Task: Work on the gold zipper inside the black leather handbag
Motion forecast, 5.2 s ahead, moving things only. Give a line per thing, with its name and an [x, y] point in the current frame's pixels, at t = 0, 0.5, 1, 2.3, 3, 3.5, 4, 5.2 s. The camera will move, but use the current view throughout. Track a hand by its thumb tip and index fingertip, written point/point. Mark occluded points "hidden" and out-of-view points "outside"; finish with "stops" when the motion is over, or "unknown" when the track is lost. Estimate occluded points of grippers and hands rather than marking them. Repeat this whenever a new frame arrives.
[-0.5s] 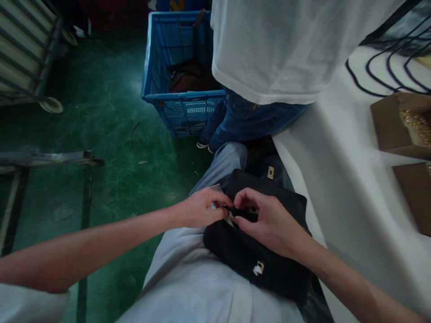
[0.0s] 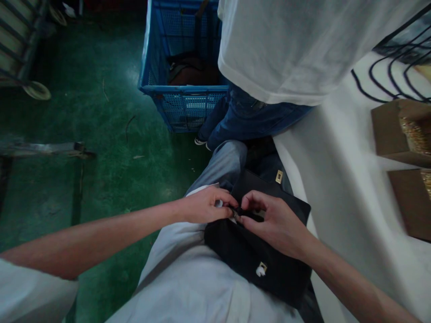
left hand: [231, 213]/[239, 214] [235, 216]/[243, 219] [231, 216]/[240, 219] [235, 219]/[241, 222] [232, 220]/[241, 223] stops
right hand: [243, 218]/[243, 212] [249, 219]/[252, 222] [249, 218]/[243, 224] [252, 220]/[245, 221] [245, 221]/[241, 221] [242, 220]/[243, 224] [242, 221]/[243, 224] [243, 224]/[241, 226]

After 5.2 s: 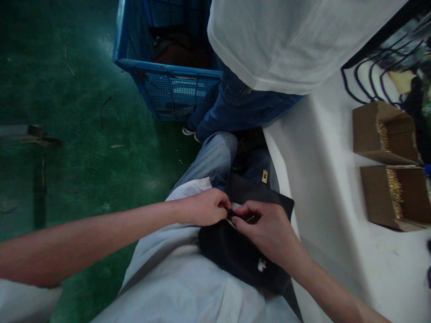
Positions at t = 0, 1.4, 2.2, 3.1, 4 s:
black leather handbag: [247, 236] [254, 237] [253, 237] [254, 238] [258, 240]
left hand: [223, 218]/[230, 219] [235, 218]/[249, 208] [241, 221]/[245, 213] [245, 222]/[251, 217] [244, 218]/[251, 225]
right hand: [234, 219]/[232, 220] [244, 220]/[238, 213] [247, 220]/[243, 200] [252, 223]/[247, 207] [251, 235]/[264, 218]

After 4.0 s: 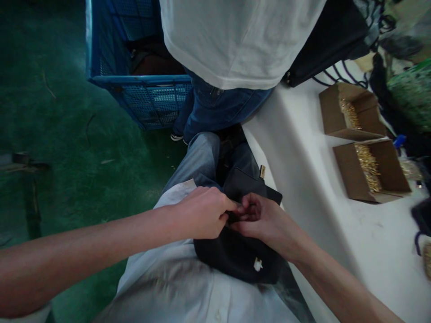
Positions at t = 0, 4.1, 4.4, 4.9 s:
black leather handbag: [239, 233] [248, 228] [243, 230] [239, 228]

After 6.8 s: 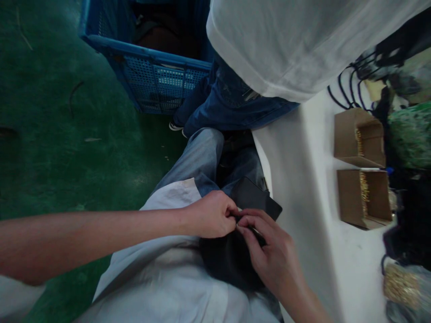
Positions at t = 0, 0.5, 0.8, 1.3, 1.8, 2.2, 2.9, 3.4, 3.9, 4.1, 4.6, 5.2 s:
black leather handbag: [239, 240] [239, 240] [240, 240] [238, 239] [239, 239] [245, 238] [258, 246] [259, 252] [261, 233] [255, 228] [258, 226] [261, 232]
left hand: [232, 225]/[235, 231] [231, 224]/[240, 231] [230, 223]/[237, 232] [230, 226]/[236, 231] [230, 230]/[233, 231] [239, 227]/[237, 227] [258, 235]/[242, 243] [242, 255]/[249, 250] [241, 232]/[235, 246] [231, 220]/[222, 230] [239, 246]/[249, 227] [250, 282]/[258, 274]
right hand: [244, 225]/[239, 229] [241, 226]/[239, 221] [241, 227]/[238, 221] [240, 228]/[238, 222] [239, 229]/[237, 227] [256, 231]/[248, 229] [283, 279]/[286, 290] [284, 270]/[280, 271] [284, 264]/[276, 260] [285, 264]/[269, 243] [285, 258]/[276, 258] [275, 268]/[276, 263]

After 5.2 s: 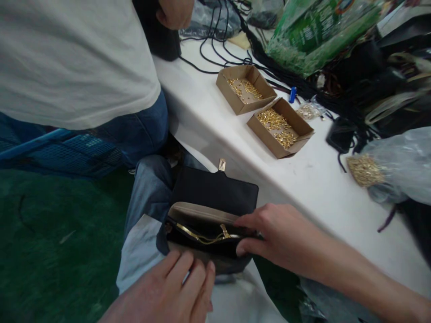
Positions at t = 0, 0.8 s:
black leather handbag: [210, 223] [213, 236]
left hand: [201, 286]/[214, 268] [171, 238]/[169, 234]
right hand: [239, 245]/[240, 239] [239, 254]/[218, 246]

